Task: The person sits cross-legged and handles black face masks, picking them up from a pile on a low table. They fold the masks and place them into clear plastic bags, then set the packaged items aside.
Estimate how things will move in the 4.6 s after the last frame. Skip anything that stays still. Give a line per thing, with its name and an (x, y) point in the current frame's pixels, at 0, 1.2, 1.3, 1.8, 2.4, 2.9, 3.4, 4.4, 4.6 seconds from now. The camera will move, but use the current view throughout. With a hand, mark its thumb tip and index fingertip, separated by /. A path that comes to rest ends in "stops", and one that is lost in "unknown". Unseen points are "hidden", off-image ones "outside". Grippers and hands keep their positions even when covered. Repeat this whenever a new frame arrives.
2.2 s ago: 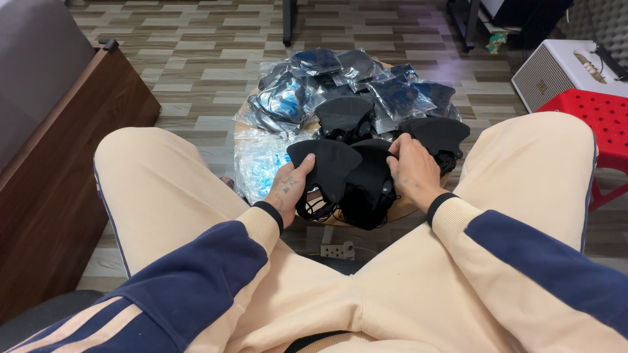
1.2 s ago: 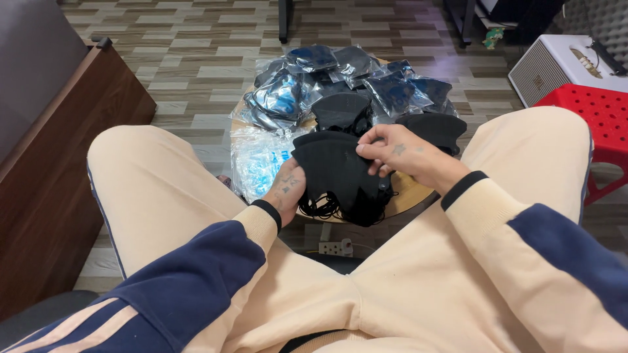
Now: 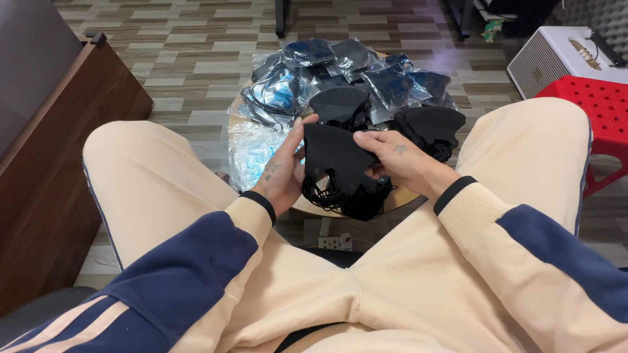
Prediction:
stack of black face masks: (336, 157) (315, 157) (316, 157) (313, 157) (307, 152) (325, 156) (333, 159) (345, 162) (350, 158)
black face mask: hidden (364, 156) (364, 156) (362, 154) (380, 138) (329, 150) (335, 159) hidden hidden
left hand: (300, 120)/(318, 116) (307, 147)/(305, 154) (307, 146)/(305, 154) (304, 148)/(302, 155) (299, 143)/(294, 150) (323, 133)/(319, 139) (316, 132)/(325, 144) (316, 131)/(325, 130) (327, 150)/(326, 146)
right hand: (354, 137)/(349, 146) (370, 165)/(380, 139) (372, 168)/(381, 143) (380, 153)/(383, 146) (408, 120)/(401, 117) (358, 136)/(360, 131) (358, 143)/(359, 151) (357, 137)/(357, 150) (353, 130)/(364, 132)

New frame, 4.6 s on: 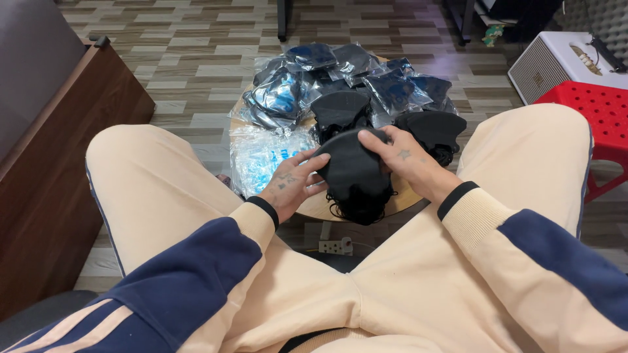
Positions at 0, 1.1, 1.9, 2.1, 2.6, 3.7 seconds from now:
stack of black face masks: (351, 162) (361, 148) (378, 96) (378, 84) (359, 124) (357, 133)
clear plastic bag with blue print: hidden (279, 163) (299, 139) (311, 139) (318, 147) (357, 131)
left hand: (328, 154)/(328, 150) (272, 153)/(269, 159) (310, 127)/(297, 130) (319, 127)/(309, 137) (341, 131)/(329, 139) (348, 129)/(339, 123)
right hand: (354, 134)/(365, 136) (367, 144)/(372, 138) (385, 102)/(386, 90) (389, 87)/(384, 74) (360, 126)/(365, 120) (362, 126)/(362, 126)

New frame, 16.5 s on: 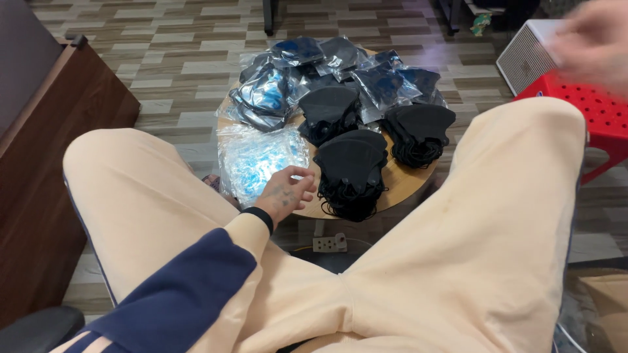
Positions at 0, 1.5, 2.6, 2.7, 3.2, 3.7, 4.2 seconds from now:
stack of black face masks: hidden (318, 176) (310, 180) (310, 178) (299, 168) (318, 176) (328, 174)
black face mask: hidden (346, 144) (356, 149) (357, 148) (335, 167) (327, 173) (328, 174)
left hand: (313, 175)/(313, 176) (314, 154)/(303, 161) (301, 165)/(292, 173) (298, 166)/(291, 173) (303, 152)/(303, 157) (319, 148)/(319, 157) (304, 144)/(321, 144)
right hand: (513, 62)/(503, 79) (347, 157)/(343, 153) (382, 144)/(382, 143) (386, 138)/(383, 138) (366, 152)/(359, 156) (346, 163)/(350, 170) (348, 152)/(350, 164)

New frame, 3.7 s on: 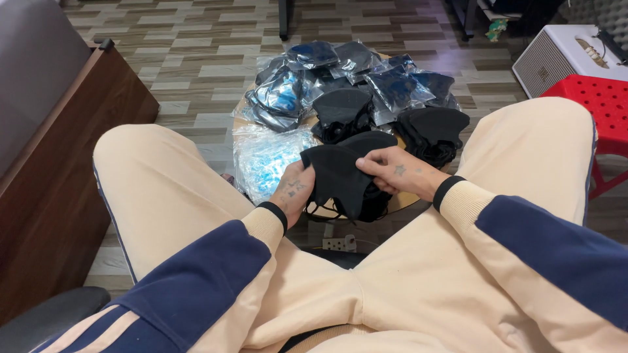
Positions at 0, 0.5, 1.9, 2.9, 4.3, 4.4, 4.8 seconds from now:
stack of black face masks: (332, 175) (341, 174) (322, 172) (330, 174) (346, 169) (345, 169) (321, 174)
black face mask: hidden hidden (364, 155) (340, 166) (346, 169) (345, 169) hidden
left hand: (333, 146)/(332, 157) (319, 142)/(335, 144) (306, 162)/(302, 171) (328, 151)/(325, 158) (311, 137)/(326, 134) (309, 135)/(329, 136) (316, 158)/(310, 170)
right hand: (359, 163)/(362, 170) (361, 153)/(362, 165) (380, 172)/(386, 139) (368, 154)/(367, 149) (363, 153)/(356, 163) (363, 152)/(357, 162) (371, 159)/(371, 157)

